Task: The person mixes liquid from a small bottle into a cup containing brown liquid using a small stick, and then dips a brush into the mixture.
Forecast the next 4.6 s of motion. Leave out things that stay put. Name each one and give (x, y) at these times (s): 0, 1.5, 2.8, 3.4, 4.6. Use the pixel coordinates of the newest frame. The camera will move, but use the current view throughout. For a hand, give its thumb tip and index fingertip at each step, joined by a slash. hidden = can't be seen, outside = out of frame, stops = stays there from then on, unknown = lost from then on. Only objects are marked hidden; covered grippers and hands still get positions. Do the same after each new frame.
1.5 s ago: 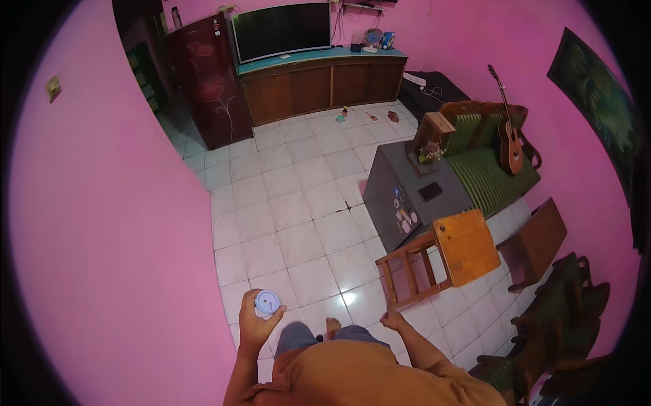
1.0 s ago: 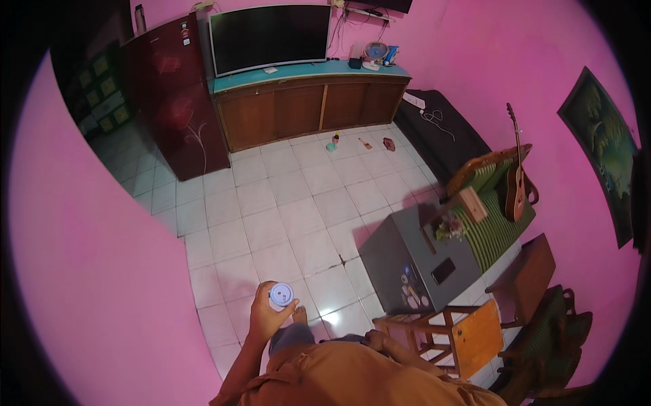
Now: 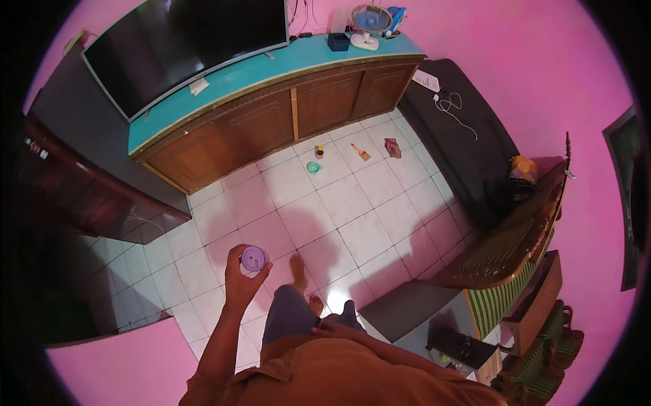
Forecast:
small lavender paint can: (252, 261) (287, 168) (301, 184) (300, 185) (313, 181)
round paint can lid: (253, 259) (287, 168) (301, 183) (301, 184) (314, 180)
flat paintbrush: (361, 152) (370, 157) (315, 158) (313, 159) (360, 156)
left hand: (272, 264)/(250, 245) (294, 172)/(286, 164) (306, 186)/(298, 179) (306, 187)/(298, 179) (317, 186)/(315, 174)
right hand: (315, 337)/(317, 333) (359, 148)/(364, 145) (319, 154)/(320, 151) (316, 159)/(319, 156) (375, 154)/(372, 158)

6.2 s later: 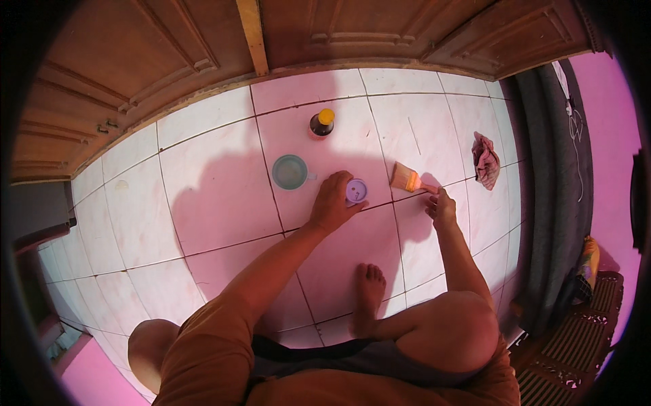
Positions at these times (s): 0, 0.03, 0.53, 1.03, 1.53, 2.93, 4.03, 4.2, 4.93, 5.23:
round paint can lid: (356, 190) (356, 190) (357, 189) (358, 188) (358, 188) (366, 193) (352, 170) (334, 155) (293, 144) (285, 144)
flat paintbrush: (413, 182) (415, 181) (415, 181) (415, 181) (415, 181) (415, 181) (408, 180) (409, 182) (367, 142) (342, 153)
left hand: (363, 203)/(351, 175) (363, 203)/(352, 175) (357, 202)/(351, 177) (358, 201)/(352, 179) (359, 201)/(352, 178) (353, 200)/(361, 204) (337, 176)/(339, 177) (318, 160)/(323, 162) (273, 154)/(281, 152) (270, 155)/(278, 156)
right hand: (439, 185)/(431, 189) (438, 185)/(432, 188) (369, 191)/(377, 186) (367, 189)/(375, 187) (369, 187)/(375, 187) (383, 206)/(382, 201) (420, 197)/(424, 181) (422, 195)/(425, 184) (418, 172)/(404, 140) (400, 175)/(382, 143)

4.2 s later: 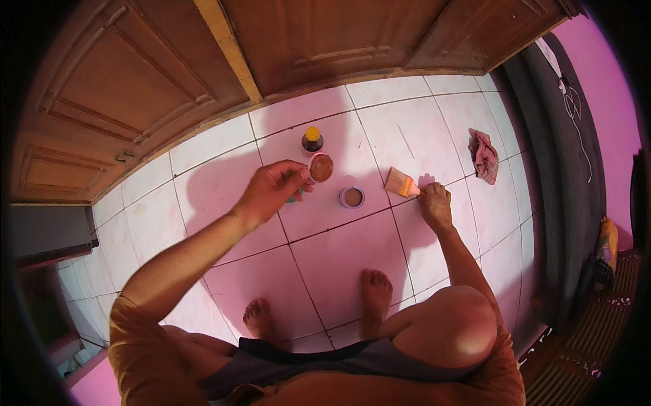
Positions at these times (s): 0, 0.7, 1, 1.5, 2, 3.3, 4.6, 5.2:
round paint can lid: (320, 167) (277, 160) (271, 161) (271, 160) (269, 153) (283, 155) (283, 159) (288, 159)
flat paintbrush: (408, 187) (329, 150) (308, 162) (307, 165) (310, 152) (325, 157) (326, 162) (341, 156)
left hand: (305, 173)/(312, 175) (260, 170)/(268, 169) (258, 172)/(267, 172) (257, 168)/(267, 170) (253, 158)/(266, 161) (271, 171)/(277, 168) stops
right hand: (422, 198)/(424, 187) (381, 169)/(364, 142) (363, 174)/(341, 148) (362, 177)/(337, 151) (365, 171)/(346, 149) (370, 161)/(364, 168) (371, 167)/(367, 170) (379, 160)/(376, 166)

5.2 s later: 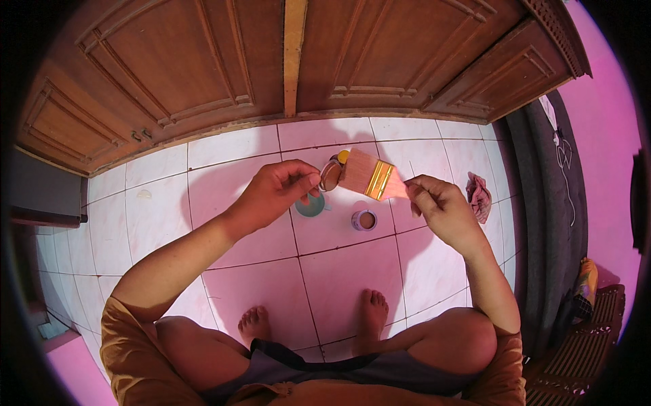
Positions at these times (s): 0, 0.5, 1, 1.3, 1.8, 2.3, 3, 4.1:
round paint can lid: (331, 175) (331, 173) (321, 174) (322, 204) (361, 200) (370, 185) stops
flat paintbrush: (379, 180) (384, 173) (423, 156) (437, 157) (445, 163) (443, 173) (438, 176) (446, 199)
left hand: (316, 179)/(319, 184) (315, 175)/(321, 180) (298, 173)/(309, 176) (301, 197)/(309, 202) (346, 199)/(351, 203) (359, 183)/(361, 186) (350, 185)/(350, 187) (359, 238)/(340, 199)
right hand: (410, 188)/(403, 193) (418, 187)/(407, 189) (447, 177)/(430, 178) (451, 180)/(436, 177) (447, 186)/(436, 182) (441, 194)/(433, 190) (436, 196)/(429, 192) (437, 213)/(438, 211)

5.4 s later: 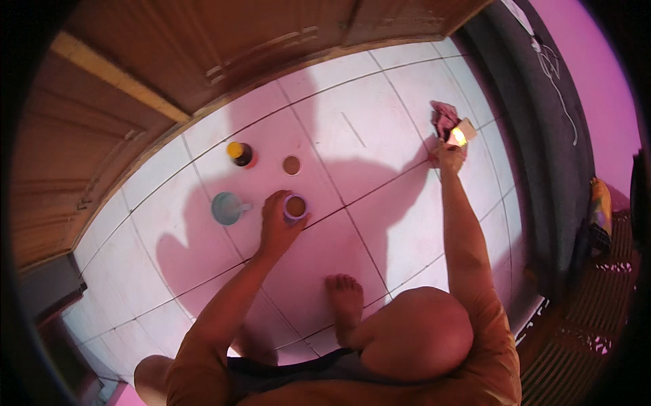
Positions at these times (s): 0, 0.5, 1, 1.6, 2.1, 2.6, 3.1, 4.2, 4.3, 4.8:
small lavender paint can: (294, 207) (288, 210) (259, 226) (174, 249) (181, 243) (175, 239) (168, 233) (185, 221) stops
flat paintbrush: (458, 137) (445, 136) (446, 137) (439, 138) stops
left hand: (300, 218)/(282, 195) (304, 216)/(284, 194) (276, 234)/(256, 202) (198, 253)/(175, 227) (205, 243)/(182, 225) (197, 241)/(175, 221) (190, 241)/(171, 210) (205, 230)/(185, 199) (207, 230)/(187, 198) (210, 229)/(190, 196)
right hand: (427, 137)/(435, 145) (427, 136)/(446, 138) (434, 135)/(437, 139) (375, 131)/(378, 129) (331, 142)/(342, 137) (297, 210)/(296, 199) (250, 209)/(252, 198) (254, 210)/(254, 208) stops

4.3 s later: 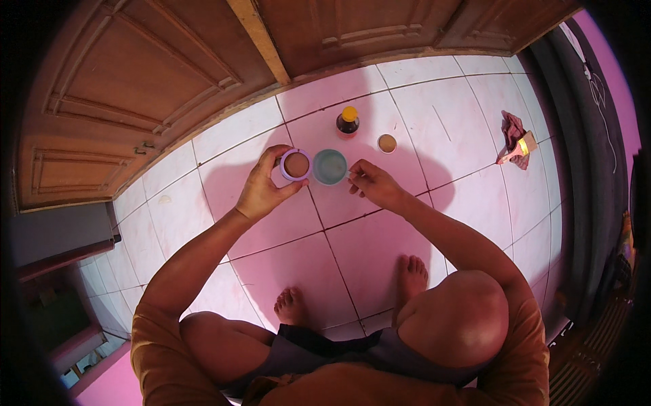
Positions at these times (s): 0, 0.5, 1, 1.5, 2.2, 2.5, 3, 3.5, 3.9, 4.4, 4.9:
small lavender paint can: (293, 166) (300, 165) (297, 165) (295, 166) (288, 166) (282, 164) (299, 157) (306, 149) (305, 155) stops
teal plastic cup: (330, 166) (329, 165) (332, 165) (337, 165) (342, 170) stops
thin wooden stirring stick: (441, 123) (441, 123) (441, 123) (441, 123) (441, 123) (441, 123) (443, 91) (320, 113) (304, 142) (306, 154) (309, 150)
left hand: (304, 184)/(291, 148) (310, 183)/(299, 146) (309, 184)/(296, 148) (307, 184)/(293, 148) (302, 182)/(287, 148) (295, 180)/(280, 148) (313, 177)/(295, 139) (324, 172)/(298, 128) (321, 179)/(297, 135) stops
right hand: (350, 177)/(350, 176) (349, 176)/(349, 175) (352, 176)/(352, 173) (356, 176)/(357, 175) (400, 148)/(401, 149) (439, 125)/(446, 123) (439, 101)/(437, 96) (333, 107)/(329, 105) (317, 142)/(313, 131) (314, 159)/(303, 155) (316, 155)/(312, 151)

